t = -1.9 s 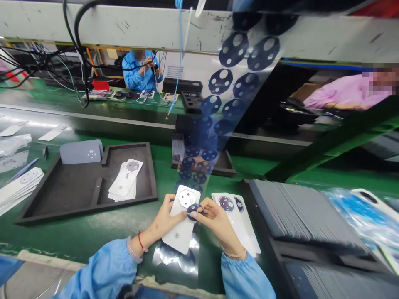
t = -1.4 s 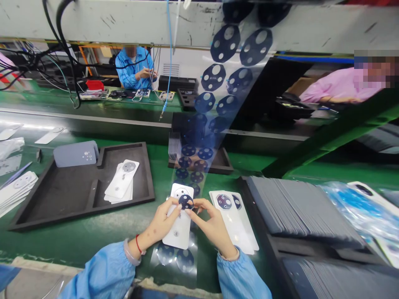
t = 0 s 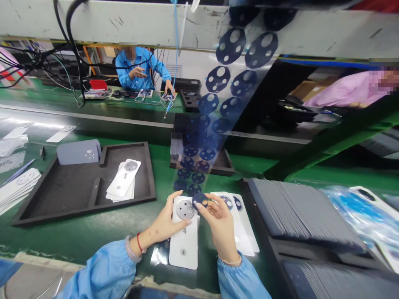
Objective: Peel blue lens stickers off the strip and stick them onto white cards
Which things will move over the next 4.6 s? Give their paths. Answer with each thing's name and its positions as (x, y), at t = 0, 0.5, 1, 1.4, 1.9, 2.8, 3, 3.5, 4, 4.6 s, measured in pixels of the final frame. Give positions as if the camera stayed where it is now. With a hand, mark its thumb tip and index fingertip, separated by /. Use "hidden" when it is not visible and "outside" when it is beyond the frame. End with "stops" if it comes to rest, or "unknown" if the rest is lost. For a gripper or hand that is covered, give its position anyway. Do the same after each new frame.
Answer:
white phone back card: (185, 233) (190, 230) (191, 231) (191, 231) (191, 231) (189, 229) (189, 235) (182, 234) (182, 217) (240, 219)
round blue lens sticker: (199, 200) (189, 210) (189, 210) (189, 210) (189, 210) (187, 209) (190, 214) (184, 211) (178, 201) (235, 201)
left hand: (190, 221)/(181, 192) (192, 223)/(184, 192) (192, 224)/(185, 194) (193, 225)/(185, 194) (192, 226)/(186, 195) (186, 213)/(183, 199) (189, 217)/(186, 201) (183, 206)/(178, 201) (177, 198)/(170, 199) (135, 172)/(109, 159)
right hand: (198, 204)/(205, 195) (189, 207)/(192, 205) (188, 208)/(191, 206) (188, 208)/(191, 206) (188, 209)/(191, 206) (185, 208)/(211, 190) (186, 208)/(188, 203) (186, 213)/(183, 202) (179, 220)/(194, 194) (212, 228)/(224, 209)

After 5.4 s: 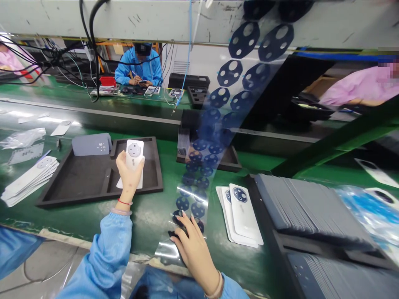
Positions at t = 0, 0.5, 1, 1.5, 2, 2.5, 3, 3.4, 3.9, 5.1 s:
white phone back card: (133, 159) (161, 179) (186, 203) (187, 206) (187, 207) (187, 207) (187, 207) (186, 208) (187, 212) (188, 217)
round blue lens sticker: (175, 235) (186, 245) (187, 187) (189, 190) (190, 191) (190, 191) (190, 191) (189, 192) (190, 197) (189, 199)
left hand: (143, 161)/(124, 151) (165, 172)/(159, 168) (186, 192)/(183, 188) (186, 197)/(186, 187) (186, 197)/(187, 187) (186, 198)/(186, 187) (186, 197)/(187, 188) (187, 197)/(185, 191) (190, 198)/(184, 198) (188, 199)/(185, 199)
right hand: (176, 234)/(173, 234) (184, 245)/(191, 240) (190, 186)/(195, 190) (190, 188)/(194, 192) (192, 189)/(196, 192) (191, 190)/(196, 192) (191, 189)/(196, 192) (189, 190)/(193, 193) (186, 192)/(190, 184) (192, 190)/(191, 188)

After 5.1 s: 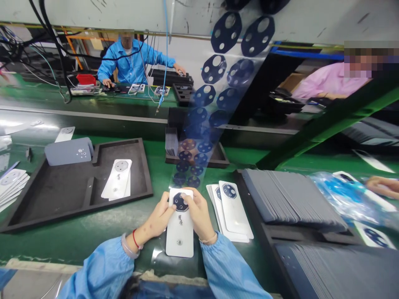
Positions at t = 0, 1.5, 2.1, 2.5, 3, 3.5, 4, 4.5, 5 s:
white phone back card: (180, 223) (237, 209) stops
white phone back card: (117, 178) (118, 167) (161, 191) (176, 211) (179, 213) stops
round blue lens sticker: (181, 202) (231, 193) stops
round blue lens sticker: hidden (194, 243) (192, 256) (178, 192) (178, 196) stops
left hand: (179, 204)/(176, 203) (129, 170)/(109, 159) (165, 191)/(168, 180) (177, 196)/(169, 187) (176, 203)/(173, 184) (176, 203)/(173, 183) (176, 204)/(173, 183) (176, 205)/(173, 183) (176, 201)/(173, 184)
right hand: (183, 194)/(181, 191) (188, 247)/(186, 237) (194, 258)/(197, 250) (180, 186)/(184, 189) (178, 191)/(183, 196) stops

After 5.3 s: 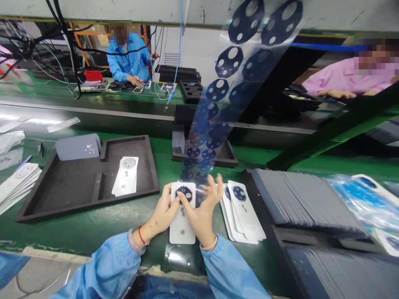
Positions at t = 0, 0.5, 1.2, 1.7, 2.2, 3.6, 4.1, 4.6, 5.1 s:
white phone back card: (183, 213) (183, 217) (180, 205) (241, 204) (248, 209) stops
white phone back card: (127, 175) (127, 175) (127, 175) (127, 175) (126, 172) (170, 197) (172, 199) (175, 192) (184, 209)
round blue lens sticker: (183, 195) (184, 195) (183, 189) (237, 188) (243, 189) stops
round blue lens sticker: hidden hidden hidden (181, 217) (181, 217) (181, 211) (181, 212) (180, 265) (186, 190)
left hand: (182, 195)/(179, 187) (188, 199)/(179, 188) (179, 194)/(183, 185) (136, 165)/(119, 155) (135, 171)/(121, 157) (171, 182)/(181, 189) (175, 185)/(183, 189) (177, 188)/(179, 183) (186, 197)/(180, 190)
right hand: (184, 192)/(203, 177) (189, 189)/(186, 177) (172, 214)/(195, 189) (229, 205)/(244, 187) (181, 220)/(178, 200) (185, 214)/(180, 211) (190, 215)/(183, 219) (180, 256)/(190, 258) (188, 188)/(190, 188)

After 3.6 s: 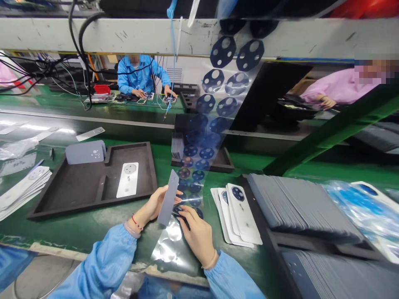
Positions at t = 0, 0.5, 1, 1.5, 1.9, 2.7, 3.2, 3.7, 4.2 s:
white phone back card: (168, 198) (170, 200) (172, 194) (181, 210) (179, 211) stops
round blue lens sticker: (179, 213) (179, 214) (175, 262) (183, 192) (184, 197) (184, 196) (184, 197) stops
left hand: (169, 184)/(179, 192) (173, 187)/(180, 191) (174, 190)/(177, 185) (183, 198)/(178, 192) (181, 202)/(180, 190) (179, 204)/(180, 189) (178, 203)/(179, 189) (179, 201)/(180, 188) (183, 199)/(176, 194)
right hand: (183, 216)/(178, 213) (187, 217)/(181, 221) (176, 253)/(185, 255) (185, 189)/(187, 190) (183, 192)/(186, 194) (184, 191)/(187, 194) (184, 191)/(187, 194) (183, 191)/(185, 194) (179, 194)/(197, 176)

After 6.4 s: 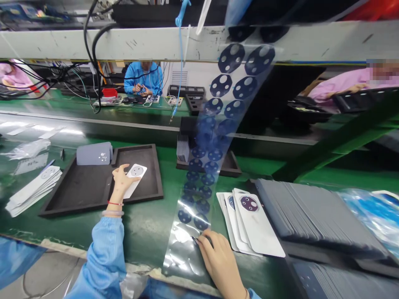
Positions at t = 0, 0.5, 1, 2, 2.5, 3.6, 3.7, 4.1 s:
white phone back card: (132, 180) (134, 179) (139, 174) (186, 212) (184, 213) stops
round blue lens sticker: (200, 241) (201, 270) (199, 227) (186, 194) stops
left hand: (138, 176)/(128, 166) (141, 178)/(128, 173) (135, 170)/(133, 172) (182, 202)/(182, 197) stops
right hand: (204, 241)/(198, 240) (200, 268)/(204, 269) (198, 224)/(209, 229) (186, 191)/(193, 200) (185, 193)/(190, 199) (185, 193)/(188, 196) (184, 194)/(188, 196) (181, 196)/(188, 195)

